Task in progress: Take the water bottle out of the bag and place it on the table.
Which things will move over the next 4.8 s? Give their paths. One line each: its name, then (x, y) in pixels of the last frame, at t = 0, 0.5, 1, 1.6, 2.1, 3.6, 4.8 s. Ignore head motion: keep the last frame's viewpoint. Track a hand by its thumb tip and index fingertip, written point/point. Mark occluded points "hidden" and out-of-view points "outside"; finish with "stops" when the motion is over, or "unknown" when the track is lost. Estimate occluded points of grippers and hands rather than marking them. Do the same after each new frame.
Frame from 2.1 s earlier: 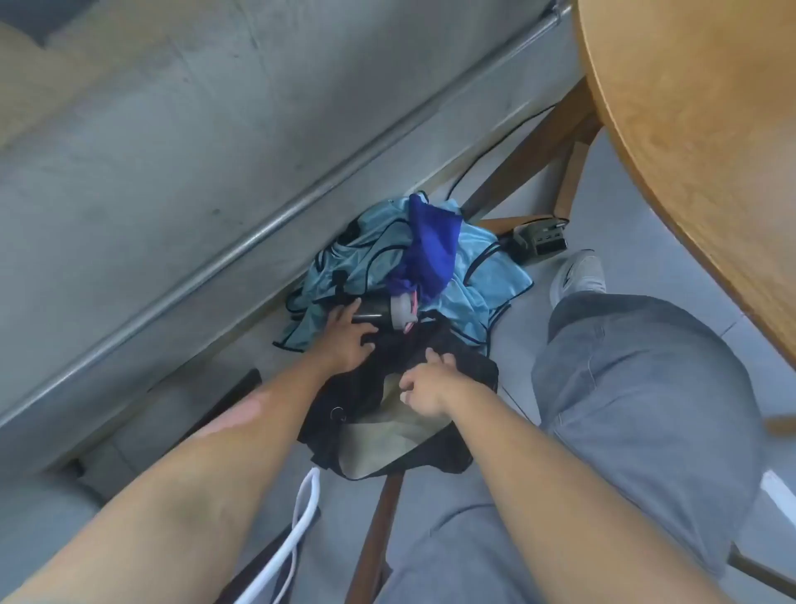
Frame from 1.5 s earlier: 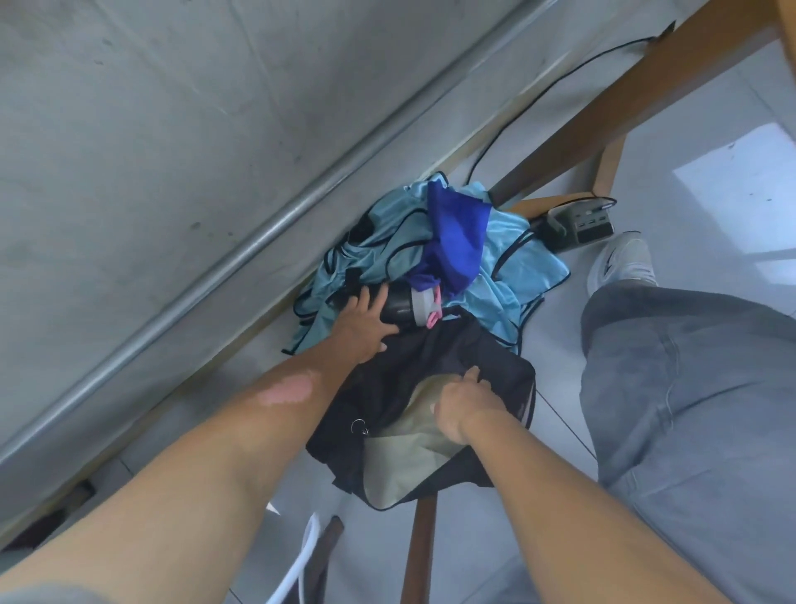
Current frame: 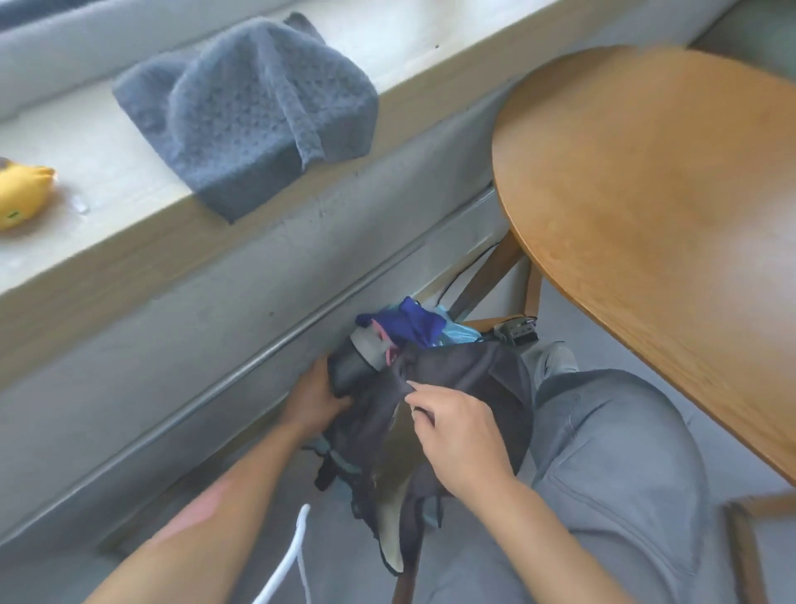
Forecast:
shaker bottle with grey and pink lid: (354, 362) (370, 272) (538, 132) outside outside outside outside
black duffel bag: (417, 436) (419, 390) (540, 308) (723, 319) (735, 356) (735, 356) (772, 361)
left hand: (359, 398)/(341, 360) (373, 339)/(340, 263) (568, 270)/(517, 80) outside outside (622, 188)/(590, 151) (641, 191)/(620, 169)
right hand: (424, 410)/(403, 404) (541, 380)/(526, 338) unknown

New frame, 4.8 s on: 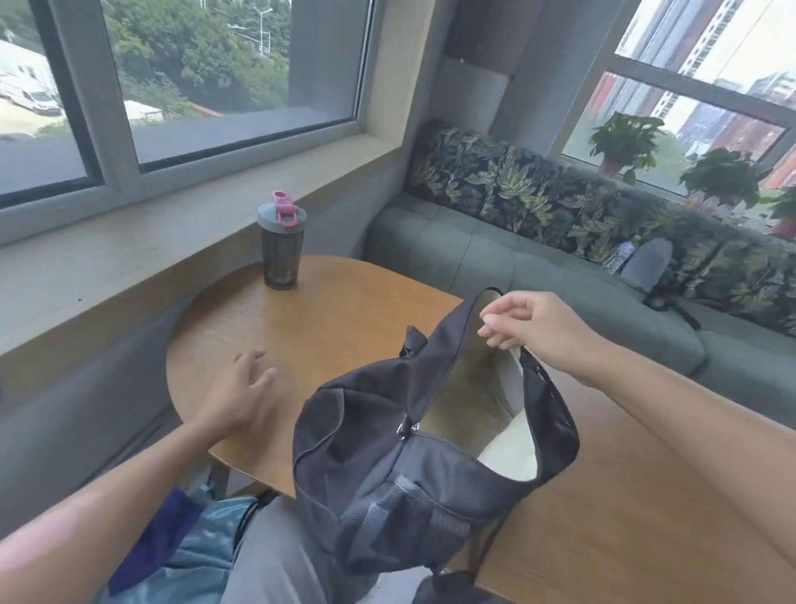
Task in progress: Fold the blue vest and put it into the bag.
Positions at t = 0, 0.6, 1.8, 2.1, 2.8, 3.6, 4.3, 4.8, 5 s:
black duffel bag: (429, 442) (424, 447) (668, 505) (730, 551) (730, 560) outside outside outside outside
left hand: (272, 371)/(263, 356) (439, 366)/(458, 366) (654, 416)/(689, 395) (731, 416)/(771, 449) (698, 429)/(743, 475) (769, 468)/(779, 475) (753, 438)/(741, 431) (491, 448)/(488, 439) (347, 473)/(356, 465)
right hand: (488, 319)/(486, 321) (510, 385)/(494, 370) outside outside outside outside outside (549, 486)/(548, 445) (425, 500)/(429, 449)

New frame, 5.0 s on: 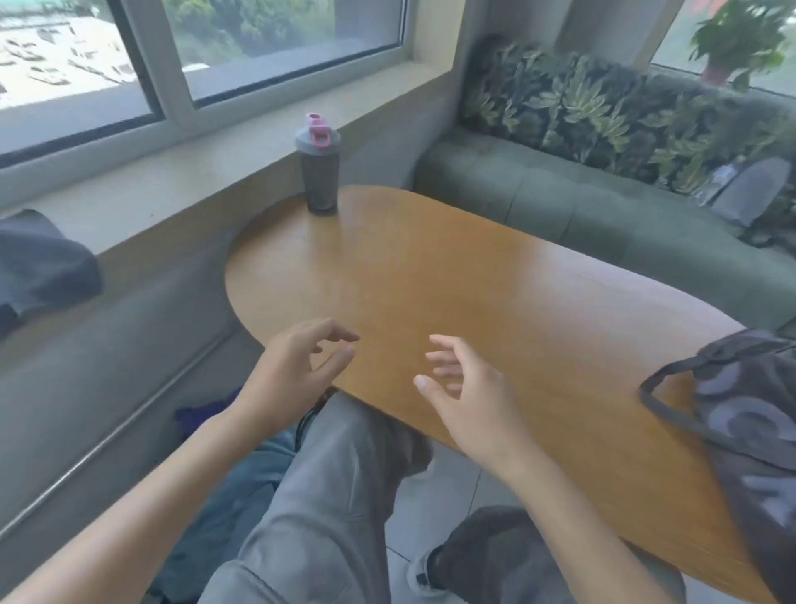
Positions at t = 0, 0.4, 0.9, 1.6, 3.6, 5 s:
bundle of light blue vests: (230, 498) (230, 498) (230, 498) (229, 491) (234, 483) (118, 422)
dark blue cloth: (201, 415) (201, 415) (201, 415) (209, 415) (239, 421) (216, 345)
left hand: (352, 348)/(361, 344) (172, 426)/(179, 413) (157, 446)/(141, 426) (209, 427)/(196, 445) (195, 463)/(222, 471) (89, 415)/(116, 422)
right hand: (420, 373)/(428, 334) (236, 405)/(253, 368) (197, 412)/(233, 399) (233, 403)/(249, 407) (246, 452)/(243, 458) (200, 418)/(176, 421)

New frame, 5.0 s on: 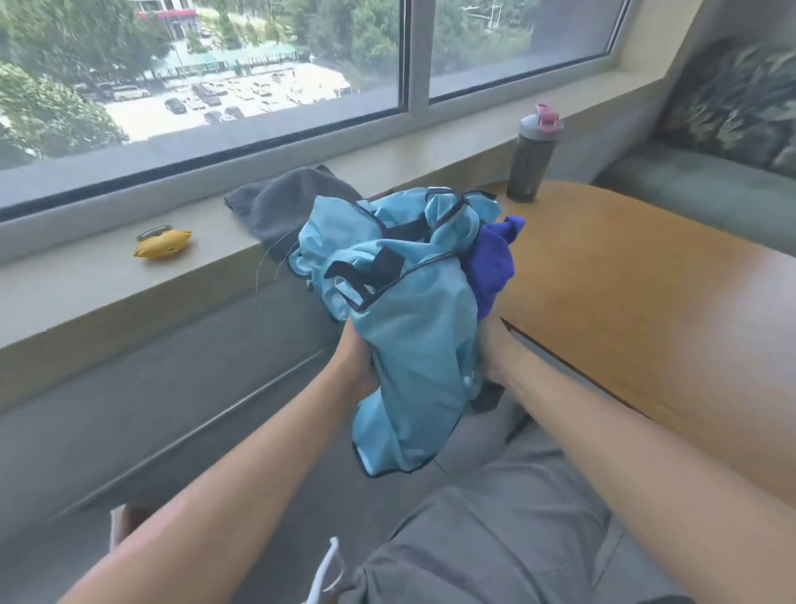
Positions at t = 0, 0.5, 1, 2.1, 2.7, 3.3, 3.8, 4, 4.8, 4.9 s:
bundle of light blue vests: (404, 305) (495, 195) (624, 38) (565, 258) (541, 253) (547, 252) (532, 256) stops
dark blue cloth: (493, 259) (599, 148) outside (595, 244) (568, 244) (584, 263) (693, 154) (691, 119) (620, 169) (613, 174)
light blue vest with black trim: hidden hidden hidden hidden hidden hidden hidden hidden (582, 200) (599, 177)

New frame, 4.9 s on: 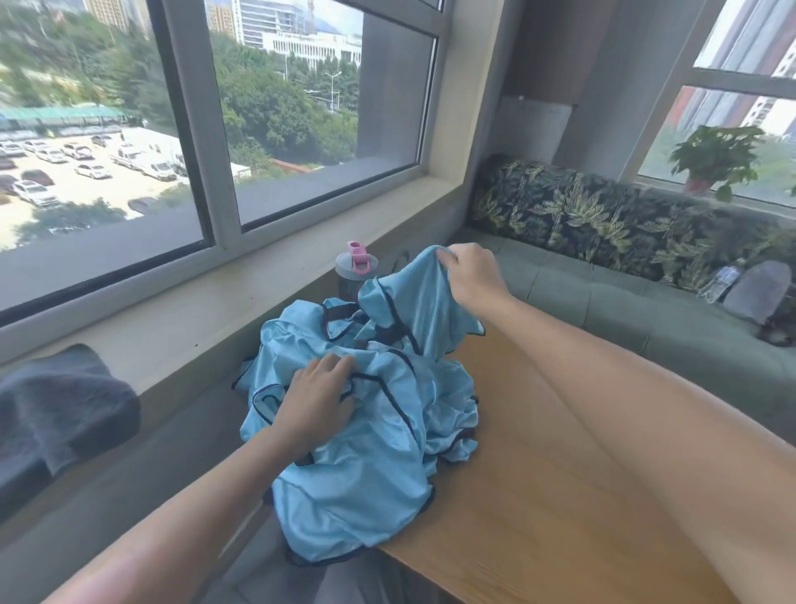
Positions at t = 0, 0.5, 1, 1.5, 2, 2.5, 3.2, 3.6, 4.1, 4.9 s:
black duffel bag: (781, 577) (781, 577) (781, 577) outside outside outside outside stops
dark blue cloth: (437, 289) (415, 311) stops
light blue vest with black trim: (420, 303) (509, 249) (560, 498) (560, 498) (560, 498) (560, 498) (579, 516) (600, 507) (594, 489) (665, 439)
left hand: (353, 394)/(354, 373) (444, 375)/(434, 338) (559, 479)/(553, 441) (610, 548)/(599, 491) (627, 547)/(608, 491) (626, 548)/(608, 490) (599, 528)/(599, 497) (593, 498)/(574, 505) (593, 424)/(572, 398) (634, 378)/(637, 397)
right hand: (443, 249)/(461, 274) (632, 121)/(650, 166) (757, 355)/(738, 385) outside outside outside (622, 538)/(619, 531) (690, 495)/(682, 503) (771, 469)/(767, 461) outside

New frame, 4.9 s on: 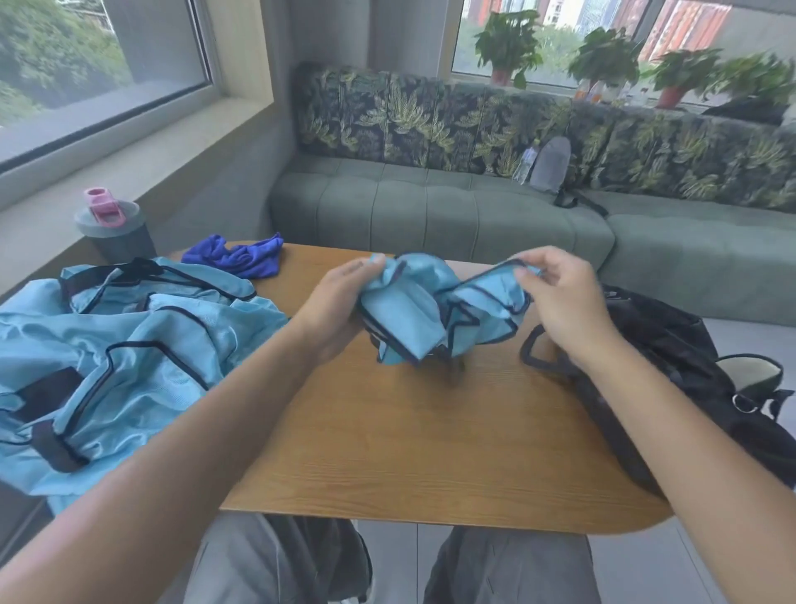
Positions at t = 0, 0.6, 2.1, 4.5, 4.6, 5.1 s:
light blue vest with black trim: (438, 308) (420, 367) (439, 361) (593, 549) (592, 575) (705, 545)
left hand: (384, 261)/(399, 278) (345, 424)/(328, 420) (273, 332)/(326, 338) unknown
right hand: (517, 271)/(510, 262) (482, 482)/(499, 459) (564, 312)/(518, 294) unknown

